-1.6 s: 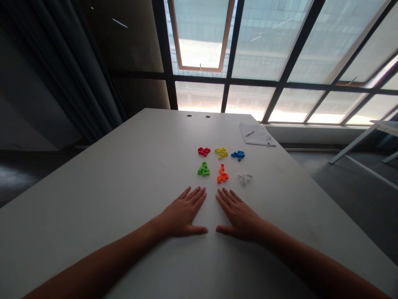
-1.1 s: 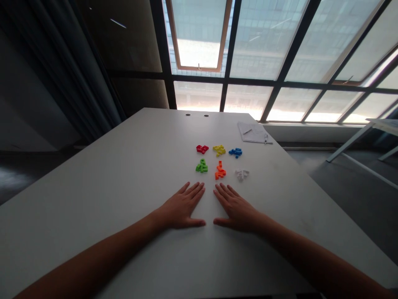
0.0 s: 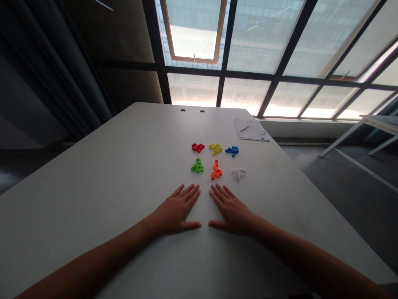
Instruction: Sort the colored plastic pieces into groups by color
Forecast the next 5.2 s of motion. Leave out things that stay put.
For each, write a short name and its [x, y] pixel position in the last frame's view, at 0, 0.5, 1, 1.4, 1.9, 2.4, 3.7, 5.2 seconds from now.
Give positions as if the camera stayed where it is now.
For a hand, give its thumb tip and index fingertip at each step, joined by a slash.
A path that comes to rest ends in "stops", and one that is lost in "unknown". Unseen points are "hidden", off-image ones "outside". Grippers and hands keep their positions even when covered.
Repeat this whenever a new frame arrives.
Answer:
pile of colored plastic pieces: [216, 161] [216, 161] [216, 161] [216, 161] [216, 161] [216, 161] [212, 160] [197, 156]
left hand: [199, 227]/[203, 192] [200, 226]/[203, 192] [192, 203]/[187, 207] [193, 205]/[185, 209] [192, 207]/[185, 210] [192, 208]/[185, 211] [218, 146]/[211, 143] [224, 161]/[221, 153]
right hand: [208, 228]/[208, 193] [209, 228]/[207, 194] [218, 199]/[215, 202] [219, 195]/[219, 201] [220, 194]/[220, 201] [233, 185]/[236, 165] [238, 145]/[237, 144] [239, 146]/[235, 148]

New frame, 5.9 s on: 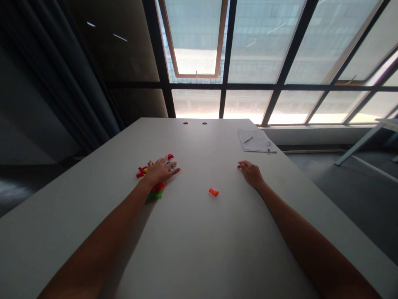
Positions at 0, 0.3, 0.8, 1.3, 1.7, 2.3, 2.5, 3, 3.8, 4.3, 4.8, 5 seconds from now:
pile of colored plastic pieces: [154, 181] [154, 177] [152, 177] [148, 175] [151, 172] [151, 176] [151, 176] [151, 176] [151, 176] [151, 176] [151, 176] [157, 171]
left hand: [179, 168]/[175, 162] [216, 189]/[214, 175] [197, 170]/[194, 164] [180, 165]/[172, 158] [173, 176]/[173, 168] [190, 196]/[198, 189] [196, 203]/[204, 191] [200, 212]/[203, 189] [200, 211]/[202, 190] [200, 211]/[203, 190] [172, 179]/[168, 159] [173, 175]/[167, 157]
right hand: [240, 162]/[237, 165] [241, 163]/[237, 164] [240, 164]/[237, 165] [239, 166]/[237, 165] [239, 166]/[237, 165] [232, 186]/[227, 180] [227, 198]/[220, 191] [217, 214]/[215, 191] stops

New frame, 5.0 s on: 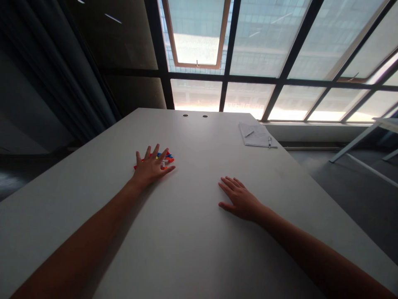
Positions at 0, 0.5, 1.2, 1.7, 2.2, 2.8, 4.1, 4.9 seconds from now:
pile of colored plastic pieces: [159, 162] [156, 161] [157, 163] [159, 165] [162, 166] [168, 164] [229, 209] [220, 212]
green plastic bolt: hidden hidden hidden hidden hidden hidden [147, 181] [173, 191]
left hand: [174, 167]/[167, 149] [175, 166]/[168, 150] [175, 162]/[168, 148] [173, 161]/[167, 153] [178, 161]/[173, 151] [182, 163]/[180, 152] [245, 224]/[250, 203] [179, 176]/[175, 165]

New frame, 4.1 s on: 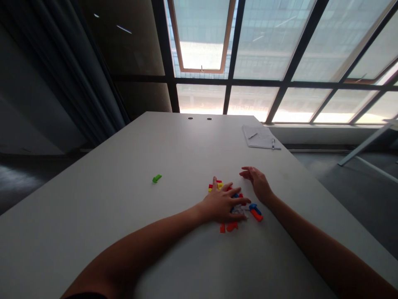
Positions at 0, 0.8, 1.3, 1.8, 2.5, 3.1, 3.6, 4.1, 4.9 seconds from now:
pile of colored plastic pieces: [233, 208] [224, 210] [223, 209] [221, 210] [221, 214] stops
red plastic nut: hidden [240, 199] [240, 199] [239, 197] [240, 181] [239, 181] [235, 179] [205, 157] [205, 157]
red plastic square nut: hidden [225, 192] [225, 192] [225, 192] [225, 192] [225, 192] [225, 192] [225, 192] [236, 180]
blue plastic bolt: [254, 208] [255, 208] [254, 208] [237, 204] stops
green plastic bolt: [157, 179] [181, 188] [197, 195] [201, 196] stops
left hand: [248, 221]/[253, 202] [185, 175]/[181, 165] [204, 191]/[209, 178] [196, 189]/[206, 185] stops
right hand: [250, 166]/[243, 169] [243, 170]/[238, 175] [254, 204]/[239, 183] [241, 214]/[229, 185] [240, 183]/[238, 184] [241, 181]/[238, 181] [239, 183]/[238, 180] [236, 190]/[232, 186] [240, 183]/[238, 182]

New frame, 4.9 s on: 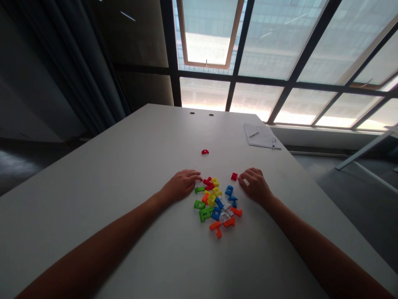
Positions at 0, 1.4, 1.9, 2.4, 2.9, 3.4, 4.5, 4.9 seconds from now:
red plastic square nut: [234, 176] [207, 159] stops
red plastic bolt: [208, 181] [209, 184] [236, 177] [214, 155] stops
red plastic bolt: [209, 187] [209, 187] [209, 187] [209, 187] [209, 187] [221, 176] [211, 159] [211, 159]
blue plastic nut: [229, 190] [229, 190] [229, 190] [229, 190] [229, 190] [229, 190] [229, 190] [235, 179]
right hand: [238, 179]/[236, 178] [220, 199]/[210, 185] [239, 177]/[235, 179] [243, 182]/[232, 172] [239, 182]/[227, 176] [227, 184]/[221, 182] [234, 190]/[229, 192] [239, 179]/[235, 182]

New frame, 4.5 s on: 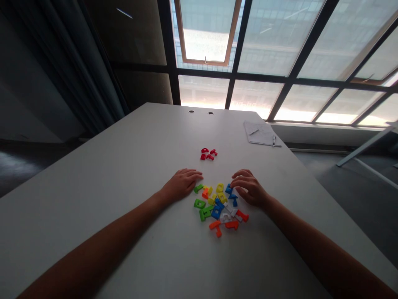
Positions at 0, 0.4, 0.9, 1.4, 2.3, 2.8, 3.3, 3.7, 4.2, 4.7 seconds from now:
blue plastic nut: [229, 189] [235, 178] [244, 169] [243, 154] stops
blue plastic bolt: [233, 199] [233, 199] [233, 199] [233, 199] [241, 175] [250, 160] stops
yellow plastic nut: [220, 188] [220, 188] [220, 188] [220, 188] [220, 188] [220, 188] [219, 188] [230, 176] [230, 160] [230, 160]
right hand: [234, 188]/[230, 190] [239, 177]/[235, 180] [245, 172]/[243, 171] [239, 173]/[241, 166] [243, 170]/[244, 172] [241, 174]/[242, 168] [232, 190]/[220, 188] [238, 181]/[231, 181] [233, 183]/[227, 173] [232, 194]/[223, 199]

